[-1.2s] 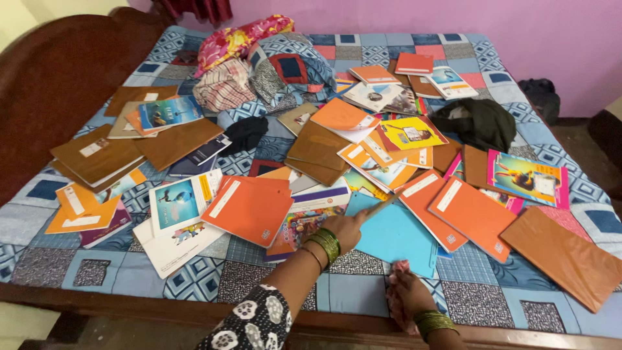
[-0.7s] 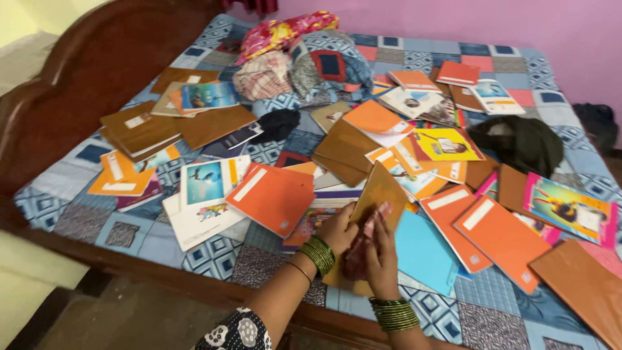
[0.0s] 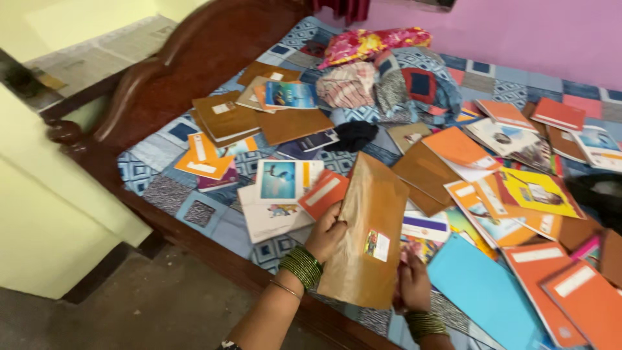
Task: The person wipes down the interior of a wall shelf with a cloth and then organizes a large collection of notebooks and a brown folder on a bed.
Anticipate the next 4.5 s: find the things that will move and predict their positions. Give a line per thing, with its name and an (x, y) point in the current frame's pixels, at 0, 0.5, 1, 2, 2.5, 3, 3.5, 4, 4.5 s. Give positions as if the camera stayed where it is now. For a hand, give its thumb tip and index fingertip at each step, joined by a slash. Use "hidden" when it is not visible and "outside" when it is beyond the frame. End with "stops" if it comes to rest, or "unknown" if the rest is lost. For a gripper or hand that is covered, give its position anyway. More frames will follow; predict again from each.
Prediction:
brown paper-covered notebook with label: (363, 233) (304, 200) (210, 201) (154, 172) (139, 170) (71, 157) (50, 160) (71, 116) (43, 72)
left hand: (345, 225)/(355, 201) (251, 189)/(258, 170) (164, 204)/(168, 190) (126, 188)/(106, 186) (97, 193)/(90, 190) (47, 195)/(47, 190) (31, 187)/(36, 183) (66, 155)/(47, 157) (72, 100)/(54, 91)
right hand: (407, 267)/(406, 250) (347, 210)/(336, 212) (243, 196)/(245, 189) (188, 160)/(181, 148) (167, 153)/(156, 142) (110, 134)/(95, 138) (55, 161)/(68, 145) (68, 106)/(69, 92) (48, 69)/(23, 30)

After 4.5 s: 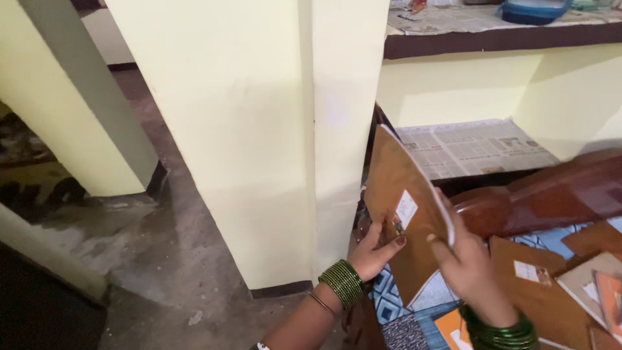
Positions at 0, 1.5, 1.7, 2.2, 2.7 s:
brown paper-covered notebook with label: (406, 214) (383, 159) (376, 156) (364, 154) (361, 159)
left hand: (402, 241)/(385, 211) (383, 178)/(377, 163) (375, 170)/(369, 160) (380, 218)/(367, 184) (370, 199)/(369, 187)
right hand: (431, 239)/(440, 191) (390, 192)/(402, 156) (380, 180)/(392, 147) (364, 174)/(374, 140) (355, 189)/(371, 161)

